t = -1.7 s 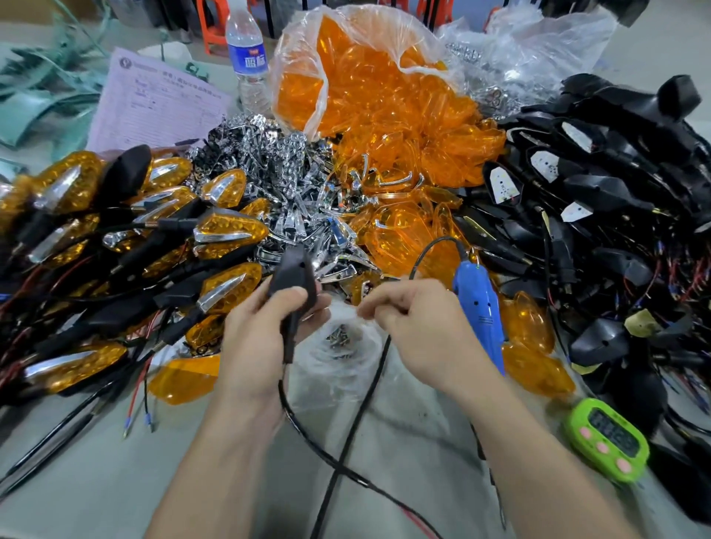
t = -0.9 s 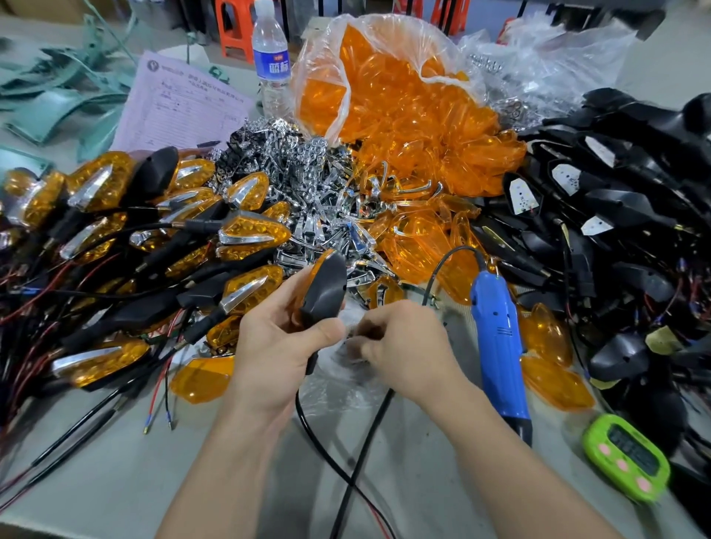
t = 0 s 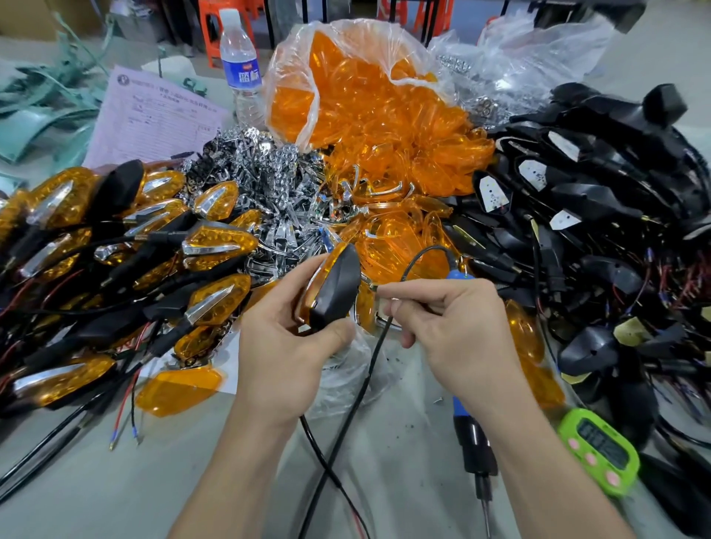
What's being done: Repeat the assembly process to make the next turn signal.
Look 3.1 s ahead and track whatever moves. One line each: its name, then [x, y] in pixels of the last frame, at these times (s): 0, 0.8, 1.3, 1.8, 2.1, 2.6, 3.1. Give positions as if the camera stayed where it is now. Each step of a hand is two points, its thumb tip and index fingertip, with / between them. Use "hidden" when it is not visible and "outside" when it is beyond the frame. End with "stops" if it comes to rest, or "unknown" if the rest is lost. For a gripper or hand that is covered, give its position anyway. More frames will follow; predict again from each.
black turn signal with amber lens and cable: [331, 290] [353, 300] [365, 302] [376, 302] [378, 307] [391, 313] [408, 295]
left hand: [357, 325]/[336, 254] [373, 317]/[368, 263] [376, 311]/[388, 279] [393, 313]/[398, 269] [394, 314]/[404, 279] [407, 326]/[408, 279] [421, 302]/[436, 274]
right hand: [393, 298]/[380, 291] [397, 284]/[406, 269] [393, 283]/[387, 272] [379, 289]/[387, 280] [383, 292]/[387, 284] [394, 305]/[420, 286] [409, 276]/[390, 269]

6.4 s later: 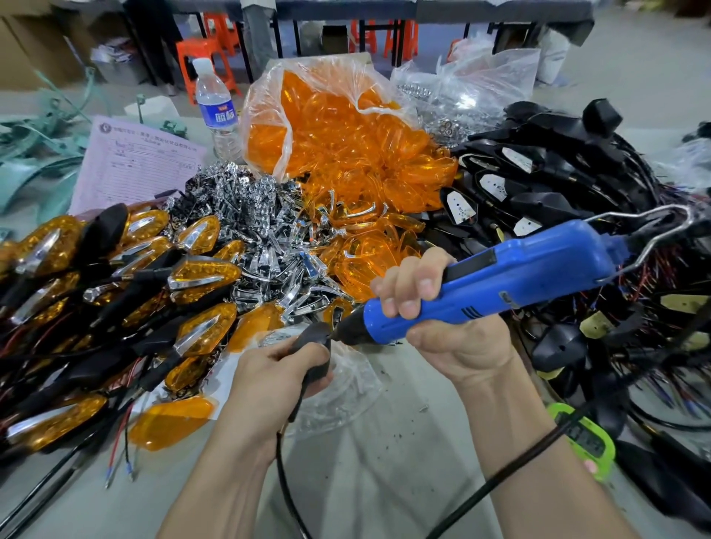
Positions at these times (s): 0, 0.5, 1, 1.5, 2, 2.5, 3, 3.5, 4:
black turn signal with amber lens and cable: [310, 351] [306, 342] [258, 329] [290, 295] [387, 271] [365, 296] [373, 301] [376, 304] [365, 312]
blue electric screwdriver: hidden hidden [483, 299] [450, 327] [454, 333] stops
left hand: [324, 355]/[331, 343] [319, 341]/[324, 341] [265, 330]/[267, 325] [316, 298]/[294, 254] [384, 291]/[384, 229] [367, 269]/[367, 242] [378, 298]/[378, 254] [400, 301]/[379, 253] [348, 287]/[364, 265]

